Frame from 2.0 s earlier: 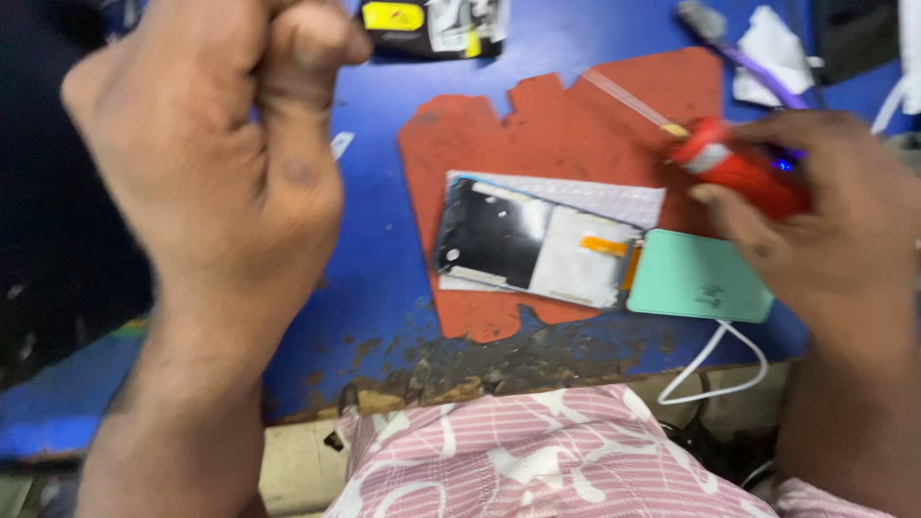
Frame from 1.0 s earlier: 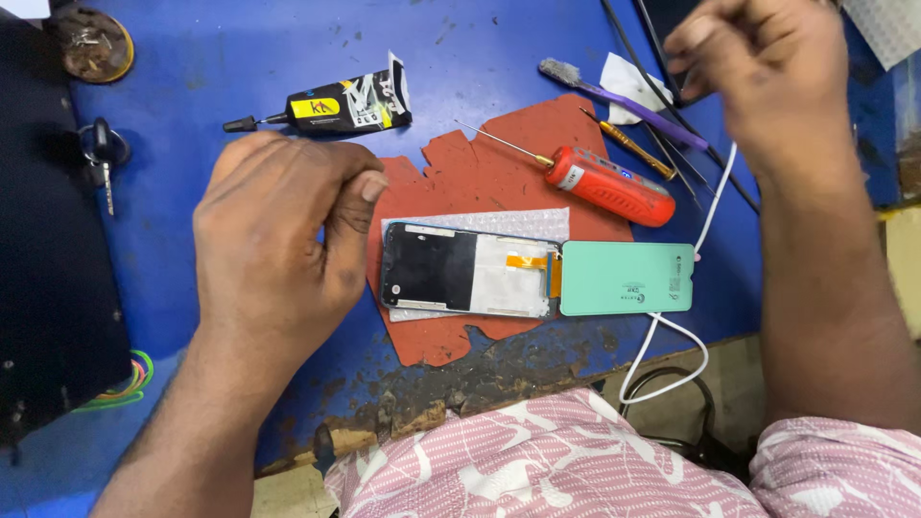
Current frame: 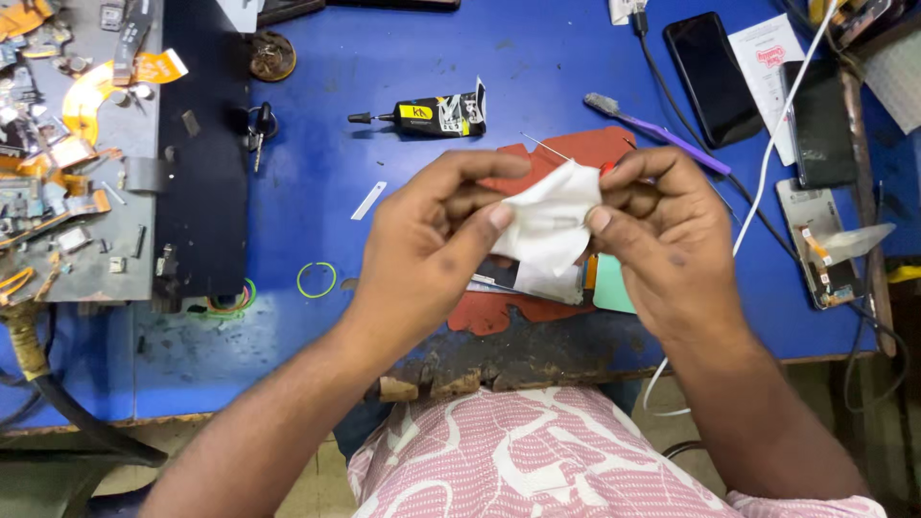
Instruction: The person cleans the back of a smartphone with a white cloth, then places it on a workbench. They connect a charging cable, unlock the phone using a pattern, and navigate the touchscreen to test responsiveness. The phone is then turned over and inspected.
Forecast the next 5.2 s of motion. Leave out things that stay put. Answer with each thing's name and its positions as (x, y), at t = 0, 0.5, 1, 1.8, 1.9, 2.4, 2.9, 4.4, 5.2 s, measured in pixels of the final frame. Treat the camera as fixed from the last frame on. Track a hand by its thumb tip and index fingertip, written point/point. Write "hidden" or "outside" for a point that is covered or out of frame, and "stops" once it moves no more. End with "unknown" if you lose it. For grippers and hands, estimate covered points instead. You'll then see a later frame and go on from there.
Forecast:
white cleaning cloth: (550, 219) (528, 410) (505, 326) (515, 341) (537, 352) (504, 248) (479, 252) (473, 251) (467, 250)
blue-edged smartphone body: (525, 276) (525, 276) (525, 276) (525, 276) (525, 276) (485, 240) (491, 247) (488, 251) (482, 250)
left hand: (501, 214)/(516, 173) (506, 379)/(503, 330) (504, 358)/(484, 344) (493, 319)/(483, 308) (499, 329)/(488, 313) (452, 307)/(455, 265) (454, 318)/(458, 267) stops
right hand: (597, 212)/(613, 177) (547, 383)/(559, 333) (548, 357)/(544, 333) (522, 335)/(531, 326) (551, 338)/(561, 325) (478, 248)/(473, 233) (463, 250)/(455, 237) stops

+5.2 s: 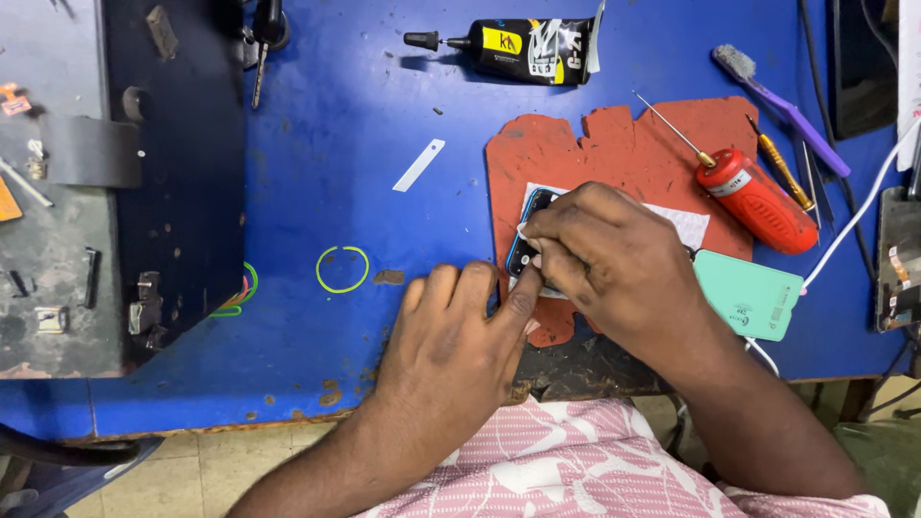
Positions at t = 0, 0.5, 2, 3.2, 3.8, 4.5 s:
white cleaning cloth: (525, 230) (529, 236) (525, 235) (531, 235) (535, 237) (732, 137)
blue-edged smartphone body: (532, 223) (534, 224) (531, 223) (536, 237) (536, 241) (601, 252)
right hand: (538, 250)/(533, 229) (543, 253)/(538, 231) (537, 272)/(530, 234) (545, 261)/(536, 235) (547, 259)/(538, 233) (749, 136)/(750, 131)

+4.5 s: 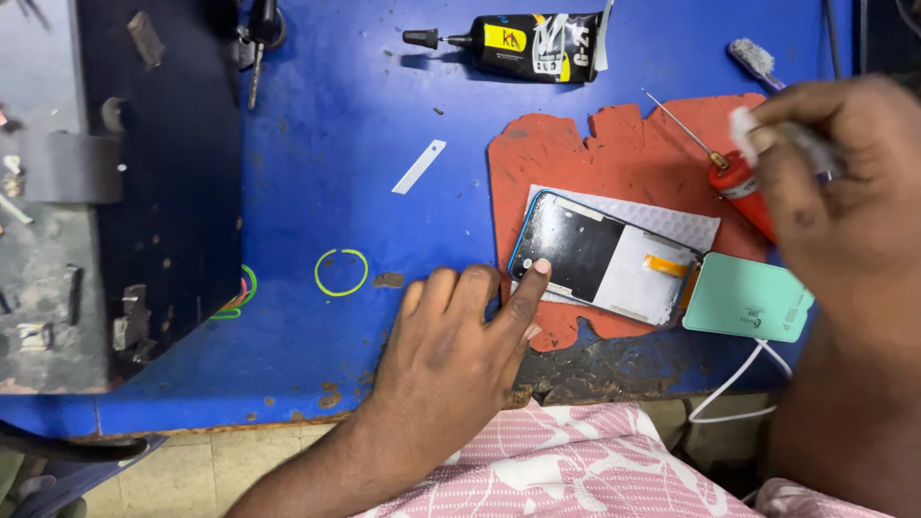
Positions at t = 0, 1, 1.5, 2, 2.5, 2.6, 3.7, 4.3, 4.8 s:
white cleaning cloth: (748, 132) (775, 93) stops
blue-edged smartphone body: (604, 259) (633, 238) (631, 238) (624, 252) (570, 244) (557, 245) (627, 266) (632, 266) (641, 270)
phone screen panel with green backing: (748, 298) (770, 300) (791, 299) (904, 343) (710, 304) (650, 298) (645, 278) (651, 273) (656, 274)
left hand: (524, 337)/(540, 268) (531, 334)/(555, 262) (545, 322)/(558, 255) (539, 324)/(552, 257) (524, 322)/(533, 249) (523, 323)/(524, 253) (516, 320)/(520, 249) (517, 311)/(519, 245) (516, 308)/(519, 242)
right hand: (765, 132)/(767, 127) (761, 364)/(785, 275) (804, 349)/(861, 272) (803, 370)/outside (598, 307)/(672, 198) (574, 303)/(612, 184) (638, 281)/(669, 203) (599, 319)/(628, 212) (597, 324)/(622, 206)

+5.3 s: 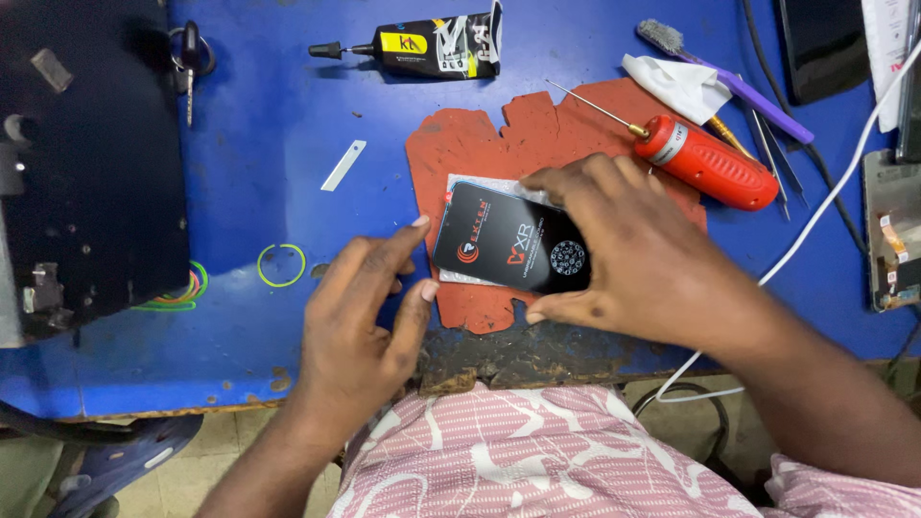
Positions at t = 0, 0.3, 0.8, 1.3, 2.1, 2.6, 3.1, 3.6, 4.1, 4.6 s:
blue-edged smartphone body: (524, 242) (544, 247) (559, 215) (556, 217) (564, 161) (564, 159) (549, 167) (554, 169) (549, 167) (544, 159)
phone screen panel with green backing: (524, 242) (544, 247) (559, 215) (556, 217) (564, 161) (564, 159) (549, 167) (554, 169) (549, 167) (544, 159)
white charging cable: (684, 368) (684, 368) (741, 292) (727, 347) stops
left hand: (430, 283)/(423, 222) (464, 167)/(466, 110) (476, 145)/(456, 126) (502, 223)/(499, 134) (519, 128)/(512, 71) (511, 125)/(512, 70) (510, 131)/(511, 83) (509, 125)/(508, 79) (508, 123)/(508, 77) (509, 116)/(507, 71)
right hand: (532, 319)/(532, 181) (616, 191)/(614, 147) (657, 263)/(664, 239) (588, 270)/(595, 182) (596, 202)/(589, 167) (594, 196)/(597, 112) (587, 204)/(586, 117) (585, 201)/(579, 112) (582, 197)/(575, 108) (581, 188)/(577, 100)

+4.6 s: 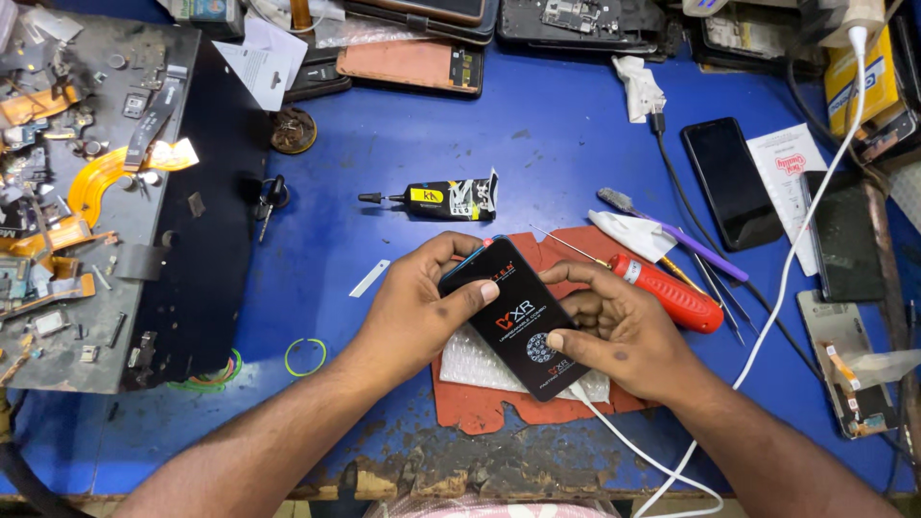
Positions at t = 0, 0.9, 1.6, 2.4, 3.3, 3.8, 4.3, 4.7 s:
red rotary tool with needle tip: (668, 292) (668, 292) (668, 292) (668, 292) (668, 292) (647, 286) (698, 287) (697, 291)
blue-edged smartphone body: (517, 318) (518, 318) (517, 309) (514, 313) (514, 333) (513, 333) (513, 344) (513, 344)
phone screen panel with green backing: (517, 318) (518, 318) (517, 309) (514, 313) (514, 333) (513, 333) (513, 344) (513, 344)
small gold screwdriver: (681, 275) (681, 275) (681, 275) (681, 275) (681, 275) (666, 282) (652, 290) (642, 295)
left hand: (493, 290)/(492, 262) (495, 290)/(498, 264) (495, 284)/(498, 258) (492, 287)/(493, 257) (484, 296)/(486, 269) (472, 269)/(463, 239) (459, 248)/(459, 229) (463, 254)/(462, 235)
right hand: (555, 343)/(546, 280) (556, 344)/(545, 281) (561, 337)/(548, 276) (555, 339)/(544, 276) (555, 359)/(542, 296) (636, 262)/(643, 244) (670, 270)/(697, 234) (650, 301)/(652, 282)

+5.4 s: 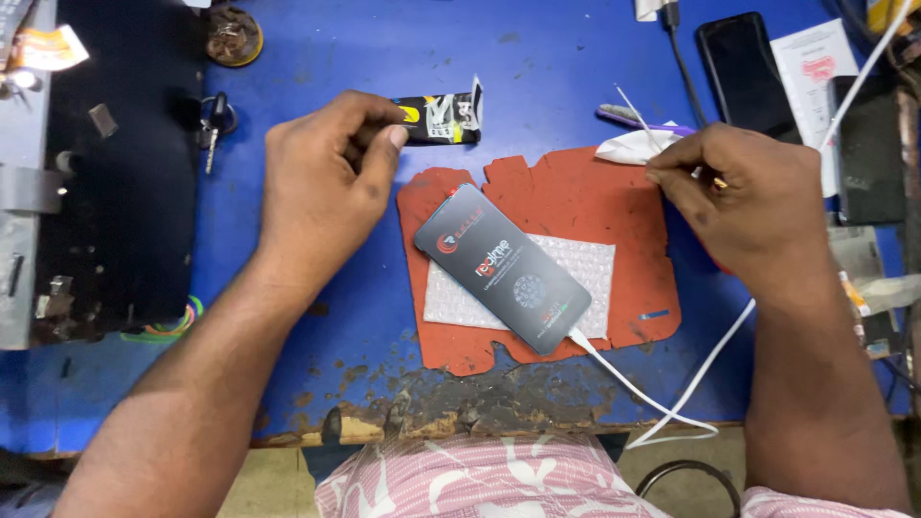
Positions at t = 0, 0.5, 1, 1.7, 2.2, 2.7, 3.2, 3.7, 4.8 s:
black and yellow glue tube: (429, 117) (429, 117) (429, 117) (429, 117) (411, 120) (407, 121) (408, 130) stops
left hand: (399, 129)/(393, 119) (395, 127)/(389, 111) (304, 71)/(310, 52) (334, 171)/(340, 168) (331, 121)/(334, 112) (352, 151)/(353, 127) (347, 148)/(355, 140) (364, 159)/(370, 150) (409, 194)/(399, 186)
right hand: (654, 169)/(664, 156) (631, 207)/(613, 193) (633, 206)/(608, 193) (604, 210)/(603, 190) (601, 210)/(600, 192) (601, 207)/(599, 192) (598, 211)/(596, 201) (597, 220)/(593, 208) (599, 233)/(594, 218)

